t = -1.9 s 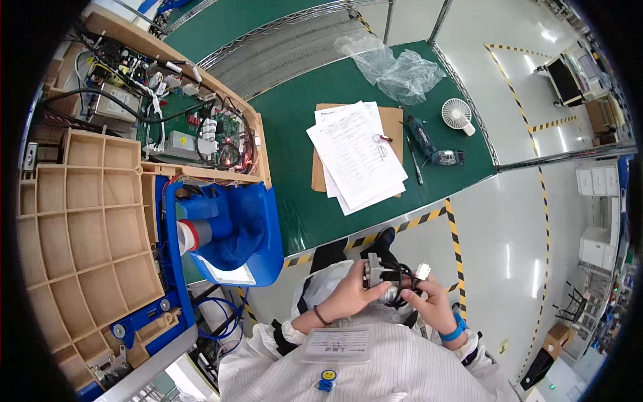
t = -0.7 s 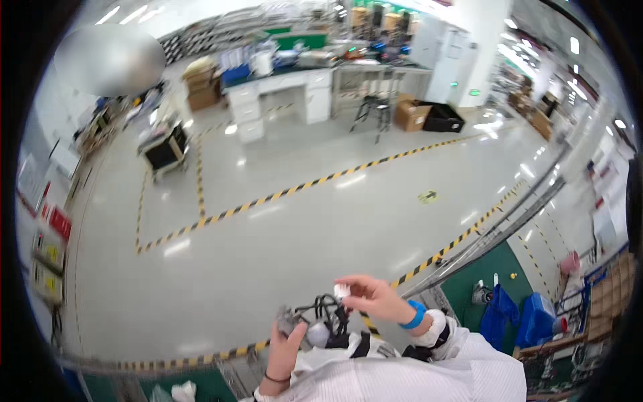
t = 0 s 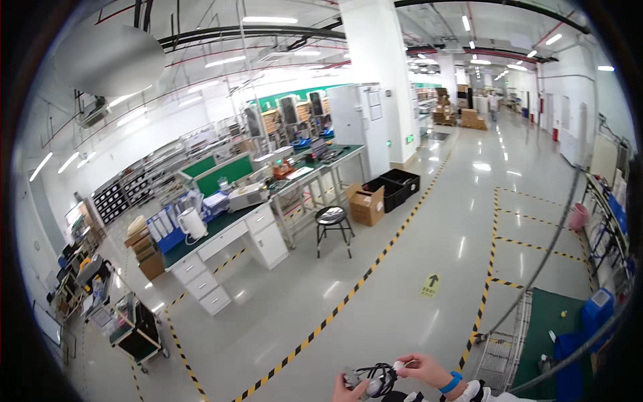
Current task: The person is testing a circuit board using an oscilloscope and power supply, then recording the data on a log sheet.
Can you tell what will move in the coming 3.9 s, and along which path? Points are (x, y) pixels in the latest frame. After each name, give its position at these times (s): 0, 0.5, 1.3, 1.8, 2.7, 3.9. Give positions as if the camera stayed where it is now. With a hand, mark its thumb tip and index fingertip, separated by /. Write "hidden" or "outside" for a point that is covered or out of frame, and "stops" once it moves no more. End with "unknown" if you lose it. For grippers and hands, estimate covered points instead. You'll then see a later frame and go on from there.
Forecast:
silver gear motor with black cable and white plug: (373, 384) (320, 299) (290, 225) (285, 200) (278, 179) (273, 165)
left hand: (362, 383)/(354, 377) (316, 287)/(307, 288) (291, 213)/(283, 217) (284, 190)/(276, 189) (271, 172)/(274, 175) (269, 168)/(270, 171)
right hand: (400, 370)/(398, 363) (327, 285)/(329, 277) (291, 212)/(294, 211) (289, 189)/(290, 189) (282, 163)/(282, 164) (331, 129)/(333, 129)

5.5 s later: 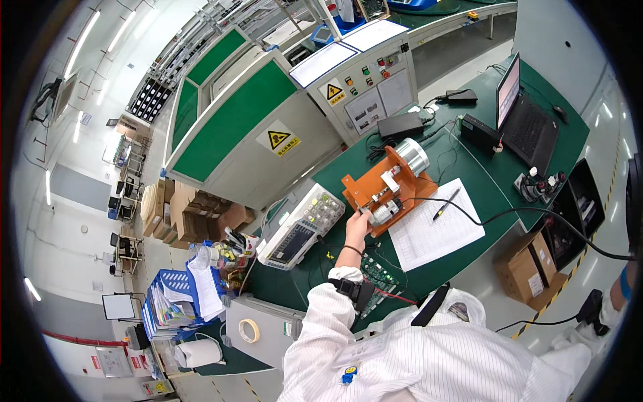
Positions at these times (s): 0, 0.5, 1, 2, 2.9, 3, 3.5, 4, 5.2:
left hand: (368, 211)/(370, 210) (376, 204)/(375, 192) (375, 213)/(373, 194) (377, 353)/(378, 345) (399, 380)/(398, 377) (408, 380)/(409, 377) (405, 361)/(406, 359) (407, 363)/(408, 361) (392, 353)/(394, 351)

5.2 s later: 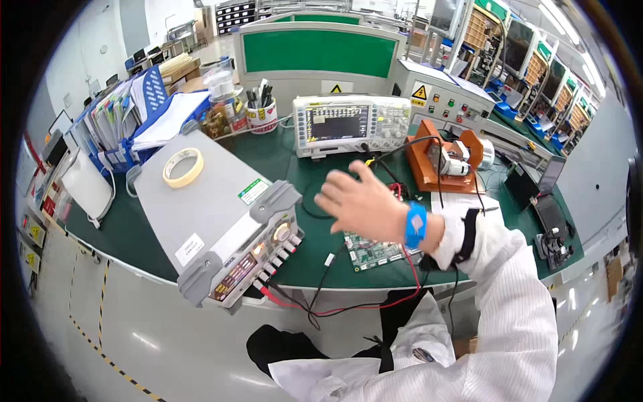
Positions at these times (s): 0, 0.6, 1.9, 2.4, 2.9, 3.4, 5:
left hand: (305, 374)/(308, 372) (288, 361)/(293, 362) (348, 209)/(344, 193) (376, 241)/(382, 224) (382, 231)/(386, 213) (388, 229)/(387, 216) (336, 248)/(340, 239)
right hand: (352, 221)/(341, 195) (521, 313)/(524, 308) (462, 154)/(460, 144) (477, 224)/(476, 218) (465, 204)/(464, 201) (473, 187)/(470, 183) (494, 218)/(490, 215)

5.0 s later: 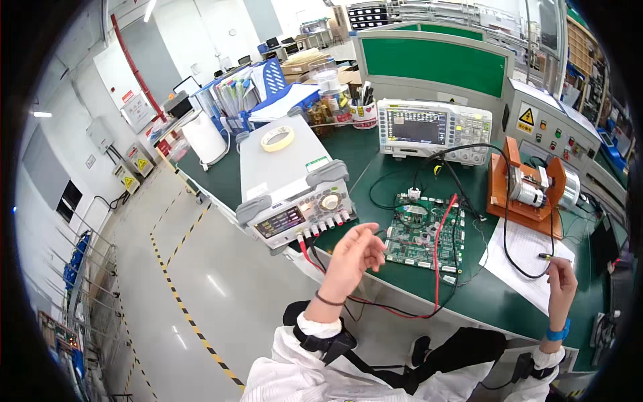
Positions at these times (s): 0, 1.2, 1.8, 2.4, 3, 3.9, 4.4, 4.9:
left hand: (366, 232)/(375, 228) (327, 203)/(342, 198) (328, 205)/(342, 196) (331, 215)/(347, 209) (406, 231)/(413, 220) (421, 234)/(430, 225) (418, 238)/(426, 230) (414, 237)/(425, 230)
right hand: (553, 267)/(551, 262) (545, 261)/(544, 257) (545, 260)/(543, 257) (535, 265)/(536, 259) (556, 223)/(556, 218) (541, 225)/(539, 221) stops

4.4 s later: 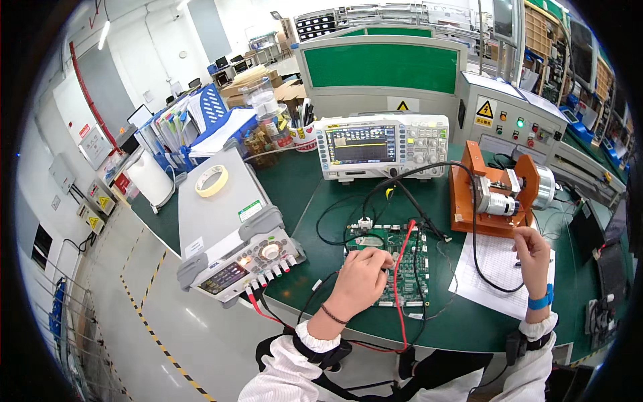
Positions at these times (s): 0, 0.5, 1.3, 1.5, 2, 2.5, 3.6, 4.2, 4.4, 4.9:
left hand: (380, 271)/(388, 262) (375, 271)/(387, 262) (372, 272)/(384, 261) (366, 278)/(379, 269) (292, 285)/(303, 273) (274, 247)/(289, 242) (378, 273)/(388, 260) (379, 274)/(390, 259) (377, 281)/(389, 263) (378, 280)/(384, 269)
right hand: (518, 235)/(515, 233) (519, 235)/(517, 232) (522, 229)/(520, 225) (531, 234)/(529, 231) (481, 322)/(494, 298) (499, 312)/(503, 304) (502, 314)/(508, 308) stops

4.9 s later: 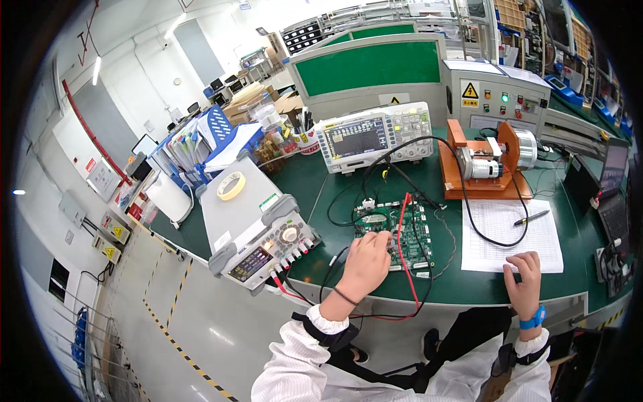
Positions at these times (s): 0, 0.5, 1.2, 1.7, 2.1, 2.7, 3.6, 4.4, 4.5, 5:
left hand: (385, 251)/(389, 240) (386, 251)/(389, 240) (290, 238)/(302, 230) (290, 234)/(305, 227) (315, 234)/(330, 230) (390, 243)/(391, 226) (392, 242)/(393, 229) (391, 242)/(392, 231) (390, 241)/(391, 231) (389, 250)/(390, 238)

